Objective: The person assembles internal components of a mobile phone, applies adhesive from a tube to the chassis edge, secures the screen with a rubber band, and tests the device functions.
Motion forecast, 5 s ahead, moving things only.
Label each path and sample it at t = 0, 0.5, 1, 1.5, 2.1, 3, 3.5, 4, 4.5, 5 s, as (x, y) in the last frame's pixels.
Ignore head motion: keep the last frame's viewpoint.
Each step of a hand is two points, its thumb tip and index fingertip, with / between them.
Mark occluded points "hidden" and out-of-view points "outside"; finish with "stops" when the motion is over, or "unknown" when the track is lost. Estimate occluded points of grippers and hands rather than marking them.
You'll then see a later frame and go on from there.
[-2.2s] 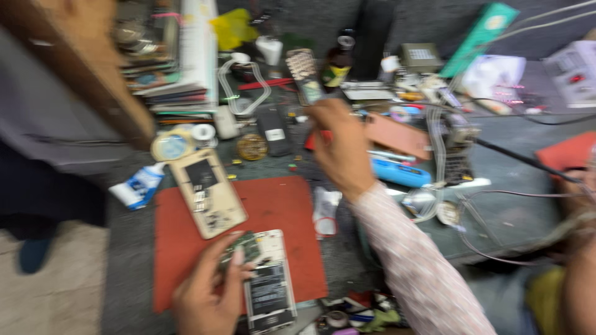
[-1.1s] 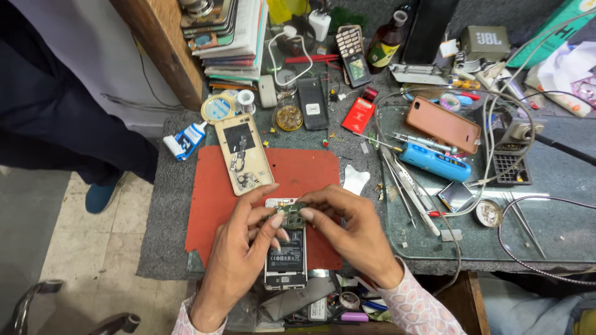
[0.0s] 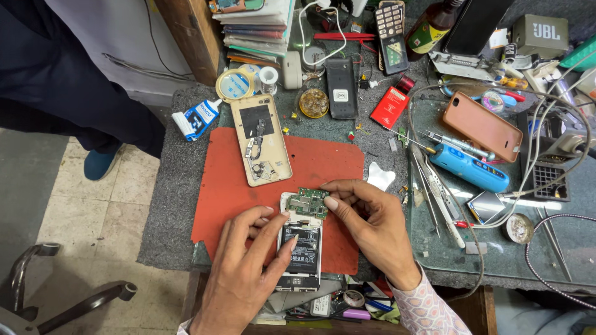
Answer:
green circuit board: (308, 204) (307, 208) (306, 207) (303, 211) (300, 211) (301, 209) (301, 211) (291, 225) (247, 229) (255, 226)
left hand: (294, 249)/(288, 217) (292, 247)/(279, 217) (293, 247)/(277, 220) (291, 247)/(274, 219) (292, 247)/(275, 219) (293, 248)/(279, 221) (291, 247)/(276, 215) (282, 234)/(275, 218) (233, 224)/(241, 216) (256, 239)/(247, 212)
right hand: (330, 204)/(325, 190) (330, 205)/(324, 192) (328, 205)/(323, 193) (327, 210)/(320, 198) (321, 211)/(317, 195) (318, 214)/(317, 195) (321, 213)/(322, 200) (317, 209)/(309, 199) (259, 174)/(245, 164) (280, 164)/(273, 151)

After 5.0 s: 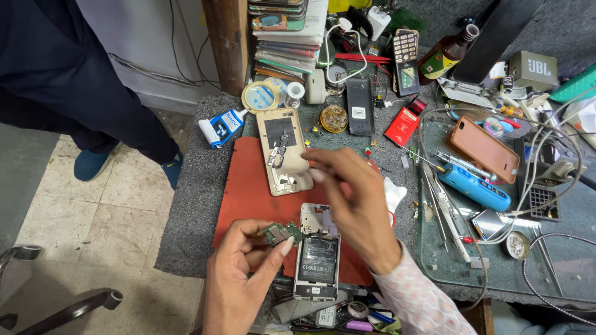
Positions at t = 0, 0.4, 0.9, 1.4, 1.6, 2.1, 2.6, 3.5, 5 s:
green circuit board: (282, 234) (326, 226) (363, 198) (356, 195) (357, 202) (369, 215) stops
tiny black camera module: hidden (365, 213) (402, 201) (387, 208) (381, 208) stops
left hand: (283, 248)/(275, 220) (328, 240)/(313, 236) (375, 207)/(362, 186) (368, 189)/(366, 190) (368, 197)/(366, 200) (372, 208)/(371, 203) (370, 209)/(372, 205) (377, 211)/(373, 205) (373, 200)/(372, 201)
right hand: (316, 176)/(310, 164) (370, 217)/(365, 204) (409, 208)/(406, 195) (392, 215)/(391, 201) (386, 219)/(387, 205) (389, 218)/(388, 205) (386, 218)/(385, 208) (384, 221)/(383, 208) (378, 223)/(378, 213)

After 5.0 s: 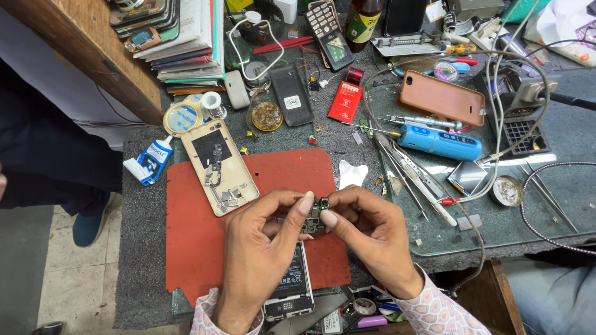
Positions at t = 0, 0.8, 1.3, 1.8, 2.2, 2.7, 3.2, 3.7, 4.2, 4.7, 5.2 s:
green circuit board: (312, 217) (319, 221) (335, 206) (343, 185) (325, 195) (287, 237) (280, 212) (237, 148) (238, 142) stops
opened white phone chassis with battery: (290, 274) (290, 274) (290, 274) (280, 259) (283, 253) (284, 252) (278, 221) (223, 158) (221, 151) stops
smartphone with lit screen: hidden hidden outside outside outside outside hidden hidden hidden outside (231, 218)
left hand: (306, 201)/(312, 200) (304, 209)/(306, 187) (304, 204)/(298, 171) (317, 295)/(290, 251) (300, 295)/(290, 251) (284, 279)/(243, 238) (281, 257)/(248, 208) (241, 184)/(178, 115) (22, 244)/outside outside (252, 254)/(259, 229)
right hand: (329, 220)/(327, 209) (333, 217)/(331, 199) (347, 198)/(350, 182) (354, 185)/(352, 172) (341, 195)/(336, 178) (347, 189)/(338, 182) (339, 192)/(330, 183) (386, 177)/(378, 167) (462, 152)/(467, 133) (344, 193)/(344, 183) (302, 239)/(290, 208)

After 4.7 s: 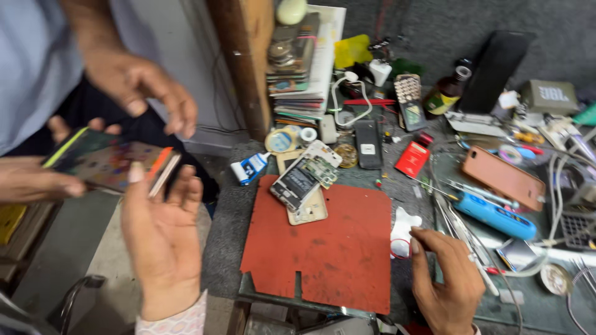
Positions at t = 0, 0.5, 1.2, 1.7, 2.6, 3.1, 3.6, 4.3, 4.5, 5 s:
smartphone with lit screen: (112, 163) (308, 232) hidden hidden (343, 271) (334, 282) (351, 283) stops
blue and white adhesive tube: (250, 167) (250, 167) (250, 167) (250, 167) (250, 167) (290, 197) (352, 241) (379, 273) stops
left hand: (125, 174)/(145, 157) (323, 269)/(328, 250) (361, 288)/(380, 276) (347, 277)/(392, 297) (360, 276)/(347, 235) (336, 273)/(328, 249) (330, 219)/(322, 199) (382, 241)/(388, 234) (390, 242)/(390, 237) (389, 253)/(385, 247)
right hand: (414, 241)/(417, 232) (364, 270)/(359, 239) outside (420, 303)/outside (382, 208)/(376, 196) (233, 188)/(232, 183) (354, 238)/(353, 207) (402, 258)/(407, 247) (396, 259)/(396, 247) (407, 265)/(407, 253)

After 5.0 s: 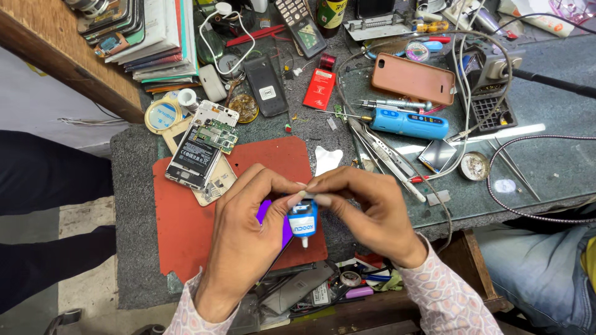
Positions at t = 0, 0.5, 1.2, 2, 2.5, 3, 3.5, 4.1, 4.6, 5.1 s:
smartphone with lit screen: (275, 226) (275, 226) (279, 216) (283, 185) (281, 185) (277, 185) (284, 188) (290, 194) stops
blue and white adhesive tube: (303, 216) (302, 205) (342, 169) (373, 163) (373, 165) (367, 159) (338, 172) (341, 181) (335, 188) (342, 174)
left hand: (298, 196)/(294, 191) (300, 193)/(297, 186) (307, 240)/(278, 174) (318, 192)/(280, 171) (318, 194)/(277, 180) (312, 191)/(272, 180) (317, 195)/(274, 187) (317, 204)/(279, 197) (317, 207)/(286, 196) (320, 213)/(293, 197)
right hand: (323, 200)/(316, 189) (322, 199)/(313, 189) (348, 176)/(343, 157) (375, 173)/(379, 163) (376, 177)/(381, 162) (377, 174)/(381, 142) (335, 197)/(335, 173) (339, 205)/(340, 178) (345, 214)/(340, 175) (340, 208)/(349, 166)

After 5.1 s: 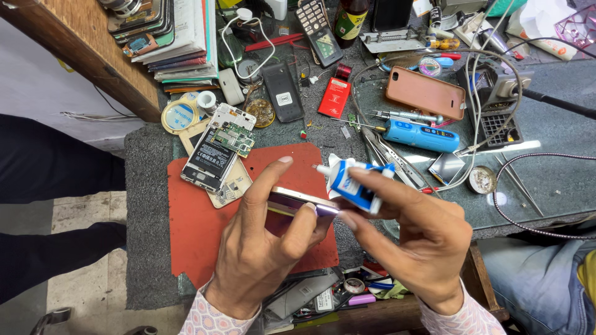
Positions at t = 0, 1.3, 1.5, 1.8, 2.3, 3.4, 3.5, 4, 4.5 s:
smartphone with lit screen: (304, 204) (317, 184) (316, 184) (315, 184) (313, 184) stops
blue and white adhesive tube: (357, 184) (382, 186) (381, 185) (380, 187) (377, 194) (377, 193) (378, 193) (381, 192) (389, 189)
left hand: (330, 220)/(308, 205) (336, 201)/(319, 175) (336, 201)/(322, 176) (337, 199)/(316, 176) (336, 199)/(313, 175) (336, 202)/(314, 179) (336, 205)/(314, 181) (334, 205)/(311, 183) (333, 204)/(308, 180)
right hand: (352, 217)/(363, 177) (395, 184)/(391, 166) (391, 181)/(388, 164) (388, 183)/(390, 167) (382, 196)/(388, 182) (380, 193)/(386, 182) (384, 189)/(389, 172) (387, 185)/(389, 169) (394, 186)/(397, 174)

